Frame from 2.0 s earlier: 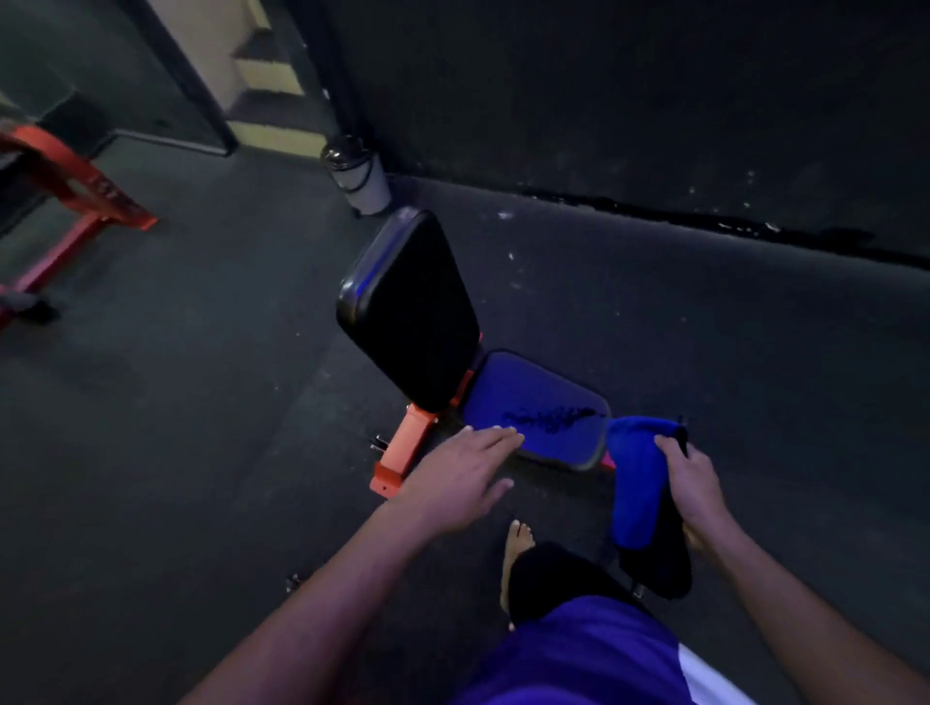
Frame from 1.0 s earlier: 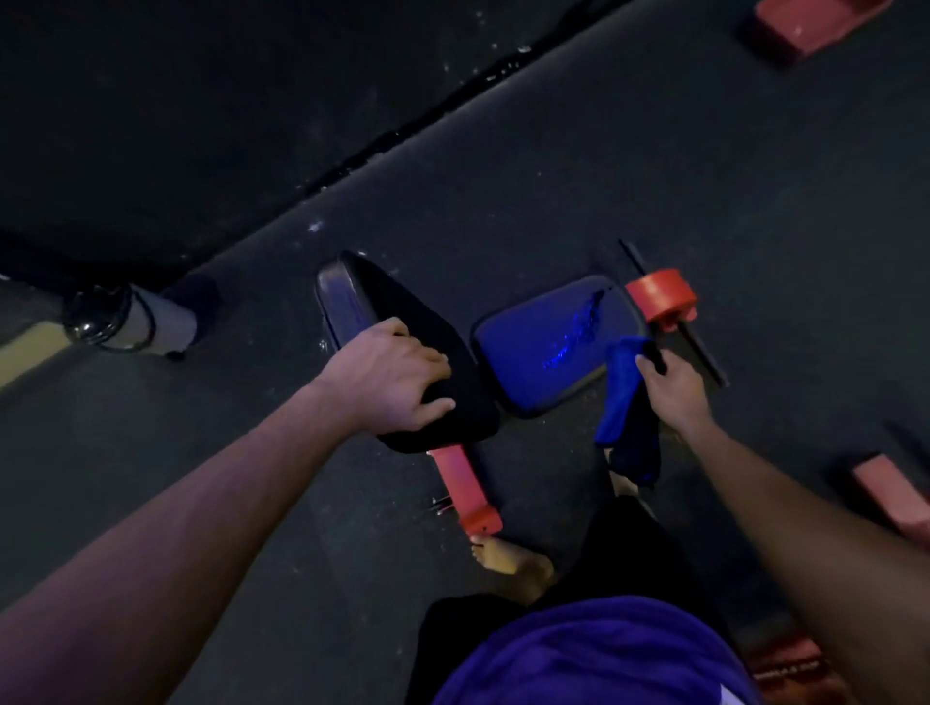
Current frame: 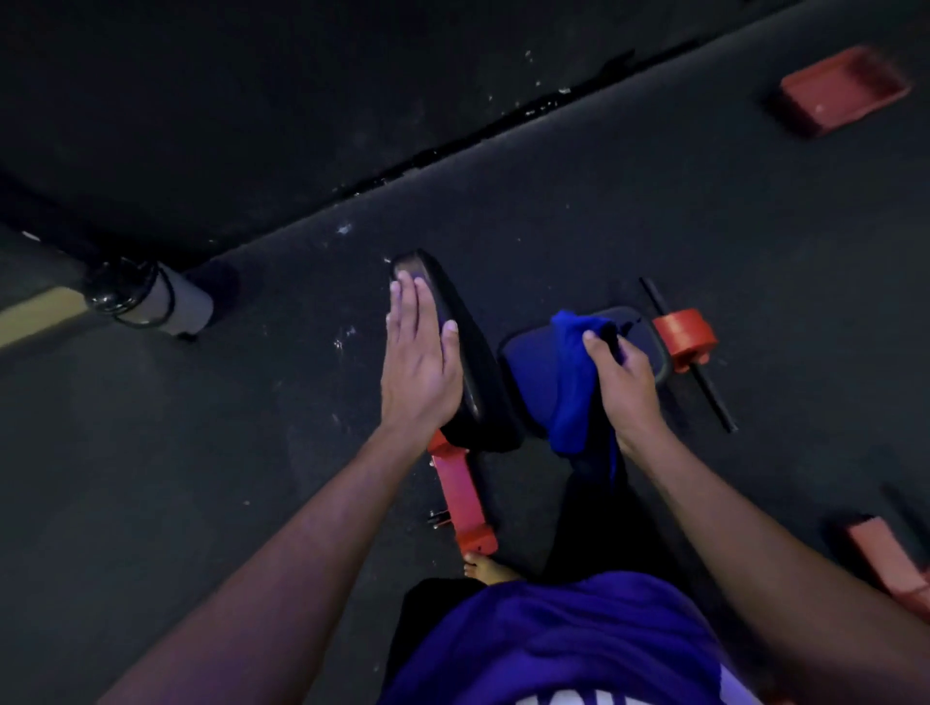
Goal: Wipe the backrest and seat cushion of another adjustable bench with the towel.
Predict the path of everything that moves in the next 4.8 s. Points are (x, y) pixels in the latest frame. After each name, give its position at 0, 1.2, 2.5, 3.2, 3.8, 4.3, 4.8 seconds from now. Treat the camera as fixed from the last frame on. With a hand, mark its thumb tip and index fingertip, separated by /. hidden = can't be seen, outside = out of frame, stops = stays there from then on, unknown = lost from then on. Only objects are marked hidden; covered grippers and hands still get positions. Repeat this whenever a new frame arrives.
blue and black towel: (583, 385) (433, 243) (396, 274) (399, 276) (464, 367) (449, 232) (466, 280)
left hand: (445, 324)/(415, 285) (379, 344)/(348, 337) (423, 359)/(406, 331) (423, 366)/(406, 334) (425, 386)/(401, 355) (437, 301)/(400, 272) (452, 313)/(427, 264)
right hand: (586, 335)/(579, 355) (399, 223)/(403, 232) (396, 282)/(389, 249) (384, 282)/(378, 255) (483, 373)/(451, 357) (429, 212)/(419, 222) (424, 269)/(427, 285)

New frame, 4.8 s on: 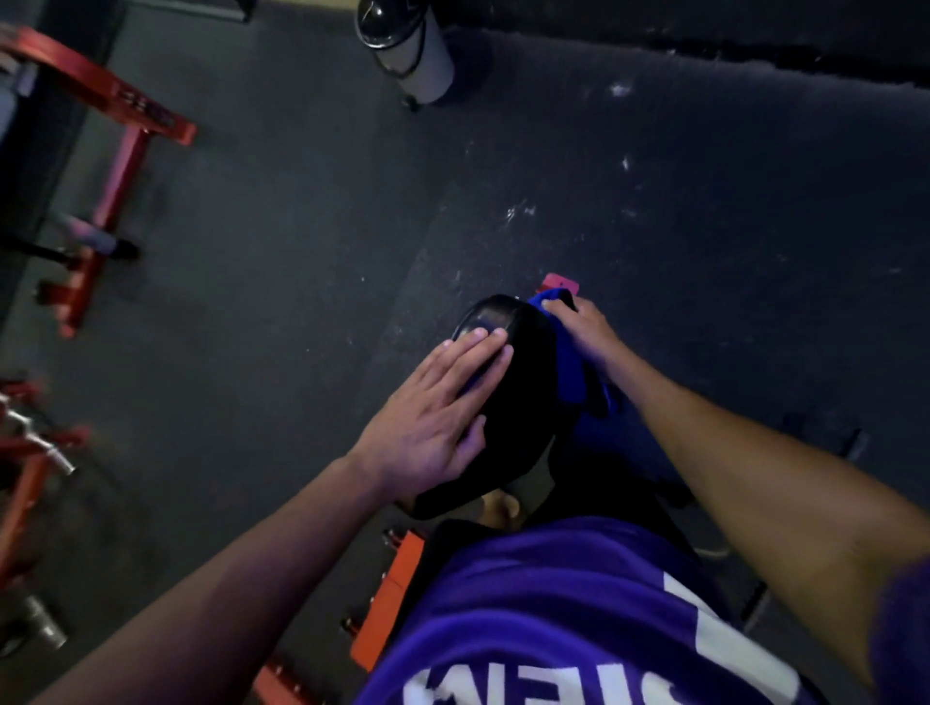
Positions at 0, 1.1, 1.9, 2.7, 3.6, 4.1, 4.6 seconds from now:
blue and black towel: (570, 352) (560, 337) (582, 359) (577, 354) (602, 370) (438, 546) (384, 574)
left hand: (478, 413)/(501, 346) (498, 385)/(520, 332) (535, 380)/(544, 372) (540, 374)/(548, 369) (535, 382)/(531, 381) (456, 463)/(478, 447) (457, 479)/(479, 449)
right hand: (539, 307)/(533, 319) (555, 300)/(548, 309) (563, 324)/(568, 335) (559, 326)/(558, 330) (594, 348)/(588, 356) (477, 519)/(460, 513) (441, 599)/(425, 577)

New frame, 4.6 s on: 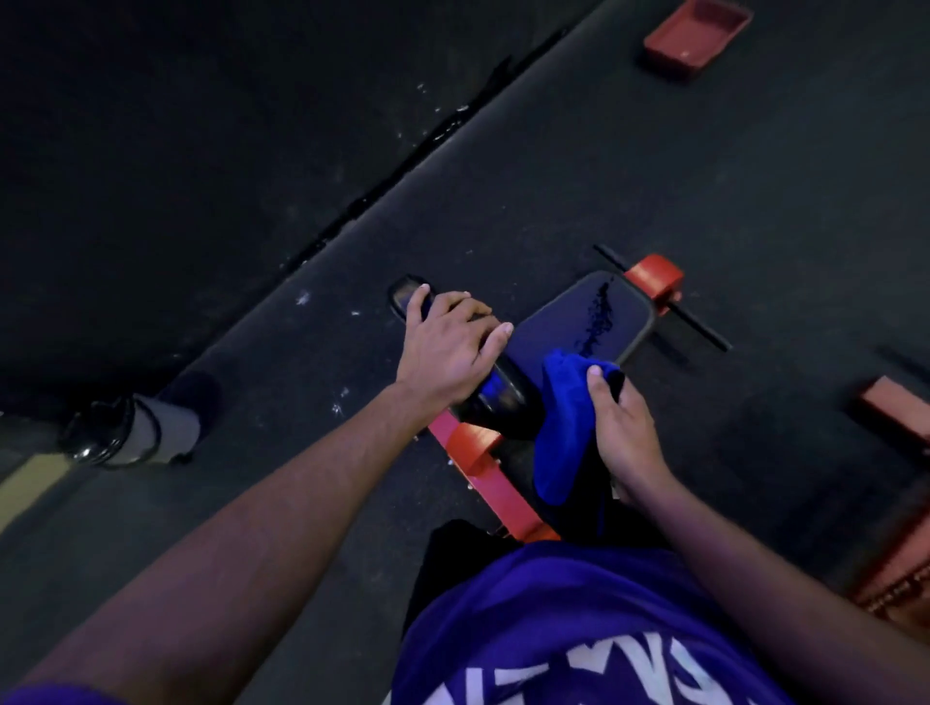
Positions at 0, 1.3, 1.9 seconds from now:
blue and black towel: (571, 432) (512, 425) (508, 436)
left hand: (502, 324)/(493, 337) (452, 397)/(507, 389) (453, 390)/(507, 385)
right hand: (595, 367)/(577, 381) (547, 404)/(549, 402) (539, 434)/(544, 425)

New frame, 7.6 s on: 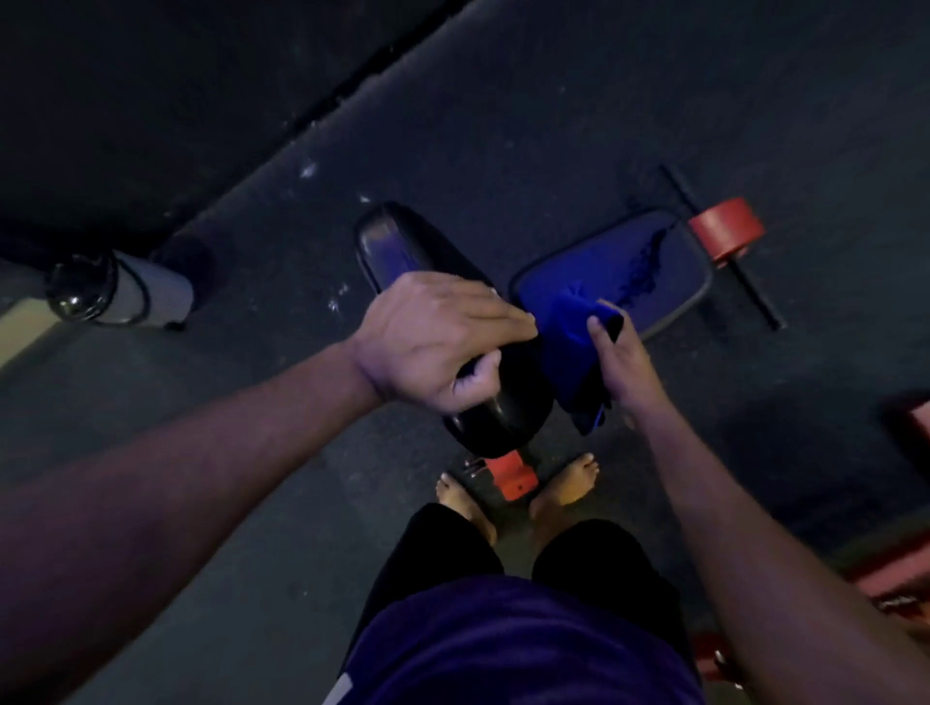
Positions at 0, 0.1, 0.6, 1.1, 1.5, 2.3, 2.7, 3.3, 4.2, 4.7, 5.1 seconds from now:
blue and black towel: (577, 353) (576, 355) (487, 351) (508, 309) (446, 239) (466, 250) (529, 361) (540, 379) (556, 352) (492, 279) (478, 256)
left hand: (498, 343)/(529, 317) (458, 293)/(476, 239) (394, 265)/(365, 223) (400, 267)/(365, 225) (408, 271)/(362, 231) (425, 274)/(371, 231) (444, 275)/(380, 232) (438, 277)/(377, 236) (459, 294)/(425, 220) (458, 299)/(434, 225) (459, 300)/(439, 230)
right hand: (592, 318)/(592, 309) (595, 315)/(588, 319) (492, 364)/(477, 308) (499, 369)/(485, 304) (430, 239)/(422, 204) (470, 210)/(459, 216) (529, 332)/(512, 332) (517, 340)/(511, 347) (529, 300)/(535, 314) (482, 258)/(495, 274) (462, 253)/(461, 251)

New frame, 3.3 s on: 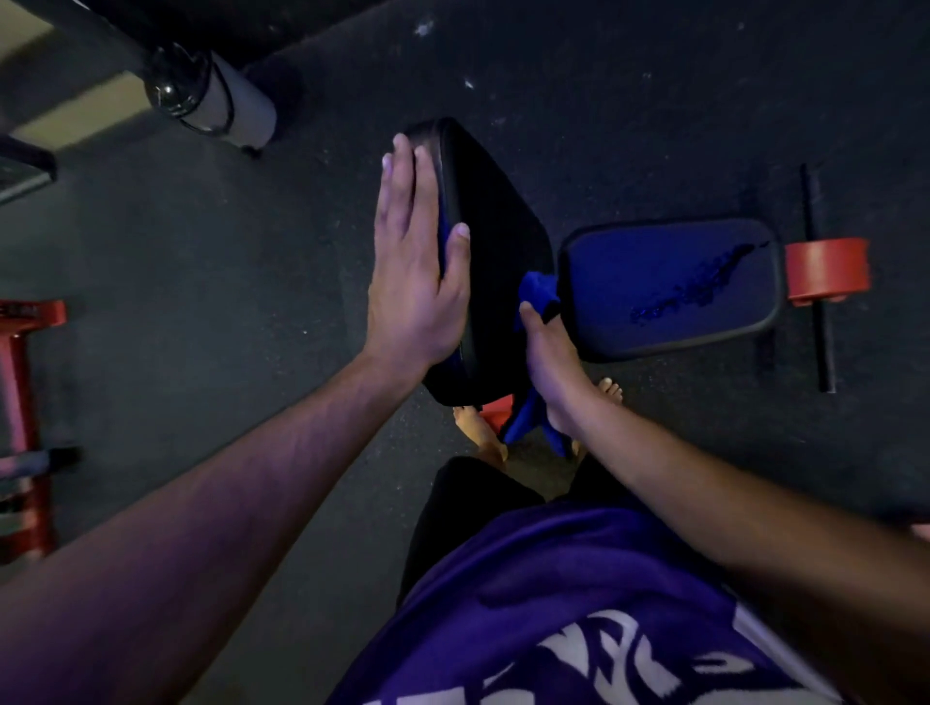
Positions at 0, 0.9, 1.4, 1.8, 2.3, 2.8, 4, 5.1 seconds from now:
blue and black towel: (535, 349) (568, 328) (538, 231) (529, 204) (530, 209) (596, 296) (551, 218) (757, 344)
left hand: (455, 219)/(414, 153) (470, 244)/(465, 155) (467, 249)/(474, 162) (468, 251)/(478, 170) (477, 259)/(492, 204) (512, 310)/(521, 292) (511, 300)/(533, 284) (533, 318)/(550, 263)
right hand: (526, 305)/(524, 307) (563, 268)/(567, 282) (535, 205)/(546, 226) (512, 195)/(516, 191) (515, 194)/(519, 198) (585, 264)/(582, 262) (535, 229)/(539, 222) (775, 280)/(765, 276)

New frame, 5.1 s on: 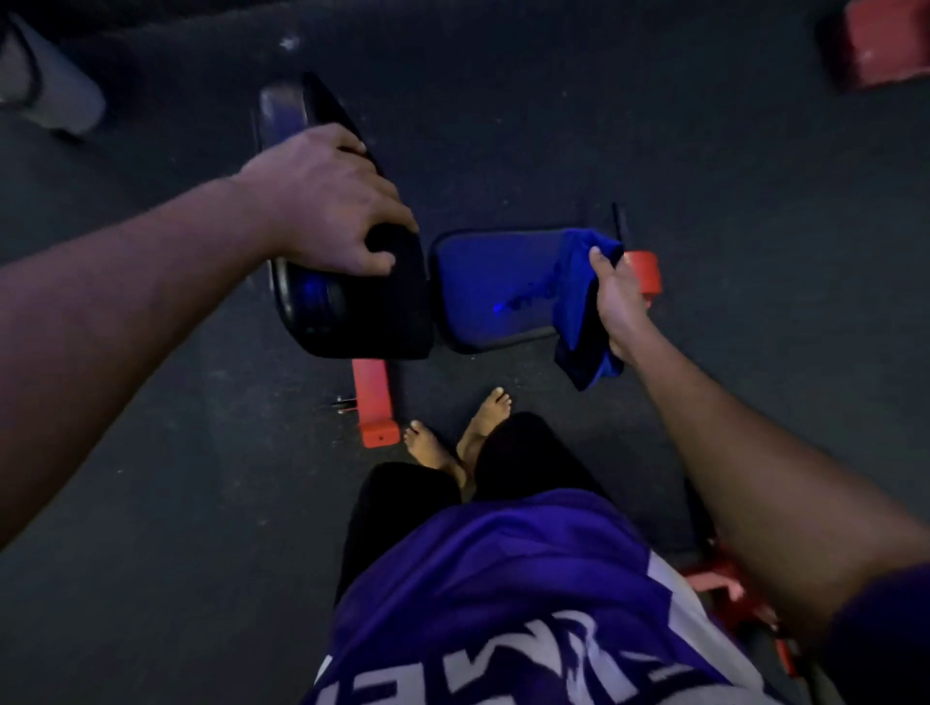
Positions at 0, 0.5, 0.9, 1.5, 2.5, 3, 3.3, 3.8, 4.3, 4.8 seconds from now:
blue and black towel: (584, 305) (670, 273) (609, 241) (613, 280) (600, 323) (604, 274) (633, 249) (513, 231) (564, 233) (475, 230)
left hand: (399, 259)/(414, 220) (487, 242)/(454, 196) (546, 337)/(513, 311) (555, 299)/(527, 277) (557, 304)/(532, 281) (561, 306)/(533, 280) (537, 291)/(512, 279) (531, 288)/(500, 274) stops
right hand: (591, 249)/(585, 252) (674, 219)/(655, 218) (600, 241)/(589, 225) (595, 296)/(598, 269) (602, 304)/(608, 279) (595, 264)/(595, 245) (609, 236)/(601, 235) (507, 237)/(502, 234) (544, 235)/(547, 239) (465, 238)/(460, 238)

